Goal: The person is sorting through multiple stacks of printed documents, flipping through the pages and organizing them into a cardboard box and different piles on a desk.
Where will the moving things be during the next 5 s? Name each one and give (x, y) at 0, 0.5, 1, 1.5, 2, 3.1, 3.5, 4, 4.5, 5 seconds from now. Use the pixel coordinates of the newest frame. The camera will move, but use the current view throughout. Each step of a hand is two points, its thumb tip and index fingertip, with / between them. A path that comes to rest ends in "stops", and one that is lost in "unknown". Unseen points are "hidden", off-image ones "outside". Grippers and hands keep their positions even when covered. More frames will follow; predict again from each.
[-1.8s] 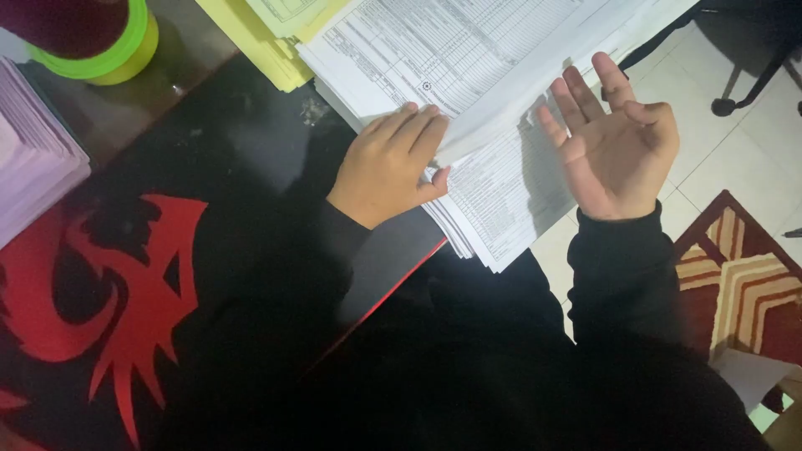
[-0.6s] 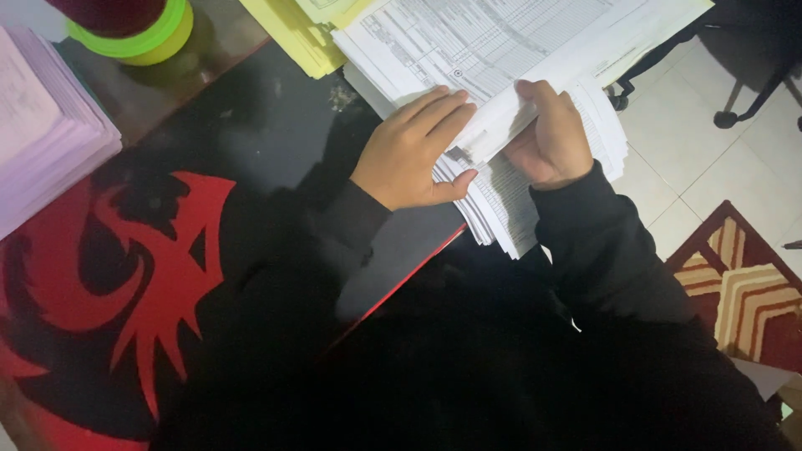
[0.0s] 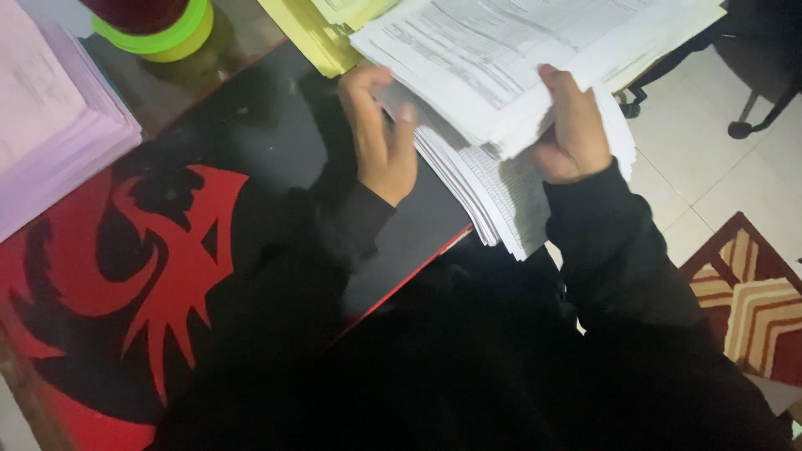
stack of white checklist forms: (533, 38) (551, 84) (485, 145) (99, 331) (79, 340) (95, 311) (80, 312) (78, 308) (91, 306) (88, 310)
left hand: (403, 106)/(393, 80) (334, 73)/(402, 113) (351, 183)/(355, 185) (23, 376)/(59, 349) (29, 386)/(90, 363) (64, 355)/(23, 315) (52, 354)/outside (55, 361)/(7, 339) (40, 355)/outside (30, 365)/outside
right hand: (541, 68)/(520, 59) (581, 116)/(575, 65) (545, 237)/(545, 150) (141, 346)/(130, 287) (134, 375)/(173, 308) (173, 345)/(181, 285) (129, 369)/(155, 285) (189, 334)/(185, 287) (190, 326)/(192, 287) (194, 328)/(191, 290)

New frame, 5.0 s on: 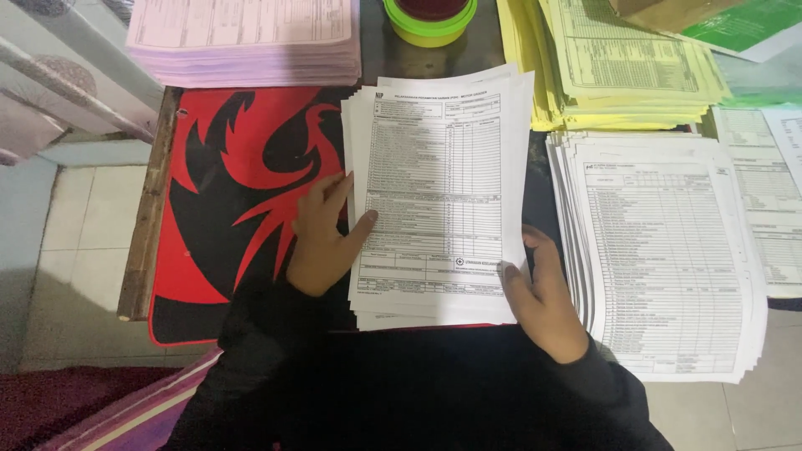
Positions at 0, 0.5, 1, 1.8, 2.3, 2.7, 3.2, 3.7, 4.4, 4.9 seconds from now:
stack of white checklist forms: (437, 200) (448, 206) (452, 181) (450, 77) (437, 53) (446, 47) (465, 44) (465, 46) (444, 76) (434, 94)
left hand: (374, 211)/(352, 172) (380, 215)/(391, 175) (385, 180)/(393, 153) (369, 106)/(361, 59) (357, 97)/(333, 48) (378, 114)/(342, 69) (381, 130)/(366, 76) (355, 95)/(337, 59) (309, 104)/(293, 71) (323, 119)/(286, 78)
right hand: (506, 267)/(511, 237) (508, 269)/(510, 238) (496, 281)/(516, 237) (532, 92)/(546, 40) (515, 84)/(561, 11) (503, 79)/(545, 17) (550, 46)/(577, 5) (556, 43)/(566, 15) (555, 91)/(586, 54) (537, 104)/(575, 53)

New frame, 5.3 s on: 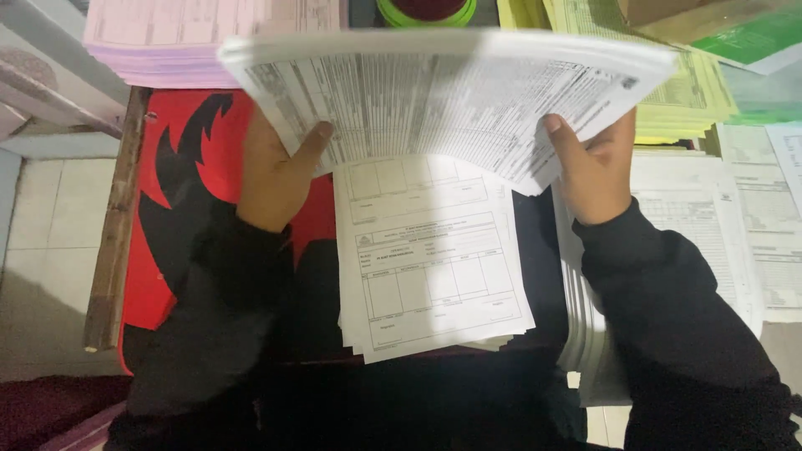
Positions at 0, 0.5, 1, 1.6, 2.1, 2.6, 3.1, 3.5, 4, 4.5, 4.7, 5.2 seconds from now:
stack of white checklist forms: (441, 100) (442, 83) (456, 85) (398, 23) (460, 24) (462, 57) (470, 45) (477, 55) (463, 41) (552, 11) (534, 14) (420, 46)
left hand: (323, 122)/(313, 86) (331, 119)/(306, 87) (302, 126)/(304, 95) (323, 56)/(289, 11) (362, 12)/outside (364, 23)/outside (373, 37)/outside (373, 41)/(359, 0) (385, 77)/(394, 32) (384, 94)/(382, 92) (379, 95)/(377, 60) (285, 54)/(296, 43)
right hand: (553, 116)/(588, 72) (548, 112)/(561, 81) (558, 103)/(563, 63) (503, 146)/(518, 168) (552, 50)/outside (555, 55)/outside (546, 62)/(585, 13) (552, 50)/(584, 13) (533, 54)/(525, 44) (642, 23)/outside (586, 44)/outside (557, 51)/outside

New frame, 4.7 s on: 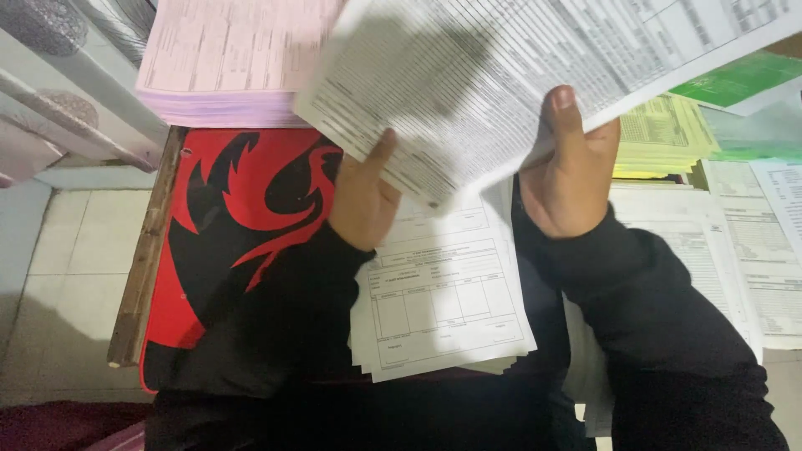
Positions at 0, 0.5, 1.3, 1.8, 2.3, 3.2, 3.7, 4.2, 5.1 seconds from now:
stack of white checklist forms: (520, 69) (424, 94) (413, 114) (415, 116) (416, 114) (408, 43) (443, 76) (451, 95) (452, 96)
left hand: (387, 135)/(385, 105) (309, 101)/(318, 92) (319, 137)/(318, 117) (317, 142)/(316, 123) (325, 160)/(330, 139) (328, 39)/outside (374, 66)/(347, 20) (390, 82)/(365, 44) (385, 91)/(360, 40)
right hand: (564, 94)/(576, 38) (542, 98)/(568, 40) (511, 102)/(521, 81) (506, 110)/(505, 85) (513, 108)/(502, 89) (500, 137)/(494, 83) (512, 111)/(542, 57) (514, 105)/(552, 61) (522, 100)/(527, 78)

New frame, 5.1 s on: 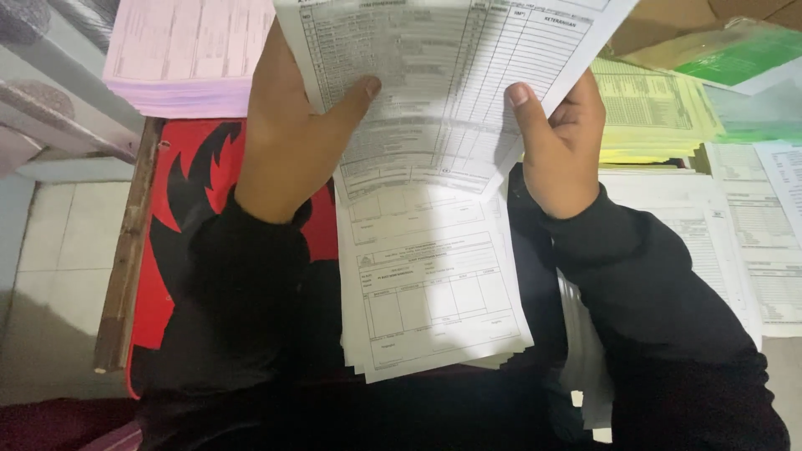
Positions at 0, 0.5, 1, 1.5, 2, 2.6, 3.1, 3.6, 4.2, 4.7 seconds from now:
stack of white checklist forms: (445, 81) (555, 37) (495, 26) (434, 60) (424, 130) (419, 125) (427, 135) (423, 124) (419, 113) (429, 125)
left hand: (372, 76)/(344, 20) (397, 107)/(395, 76) (334, 32)/(326, 8) (288, 56)/(271, 22) (312, 151)/(289, 113) (313, 151)/(263, 106) (314, 142)/(258, 93) (324, 144)/(279, 108) (290, 153)/(289, 103) (279, 157)/(304, 158)
right hand: (520, 84)/(526, 60) (699, 23)/outside (645, 12)/outside (573, 53)/(598, 26) (531, 147)/(549, 108) (527, 143)/(537, 106) (542, 136)/(600, 87) (535, 138)/(553, 98) (543, 136)/(537, 99) (553, 129)/(547, 148)

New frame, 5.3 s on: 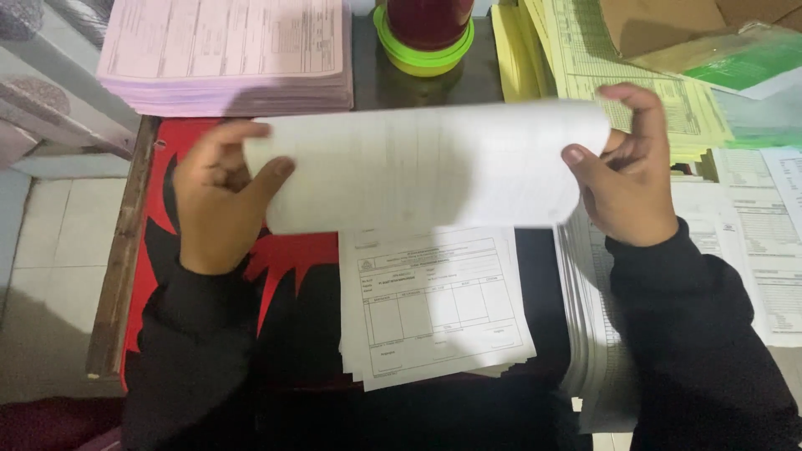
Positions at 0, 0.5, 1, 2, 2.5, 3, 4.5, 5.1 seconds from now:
stack of white checklist forms: (426, 167) (427, 98) (429, 106) (435, 112) (435, 113) (431, 120) (420, 189) (427, 114)
left hand: (288, 160)/(268, 138) (296, 152)/(279, 127) (312, 162)/(291, 142) (318, 178)/(295, 152) (317, 171)/(299, 141) (318, 163)/(308, 141) (286, 176)/(286, 150) (301, 163)/(271, 112)
right hand: (567, 150)/(605, 98) (561, 129)/(572, 132) (554, 150)/(566, 143) (535, 160)/(574, 118) (535, 158)/(579, 114) (532, 157)/(565, 117) (556, 154)/(559, 138) (561, 141)/(592, 90)

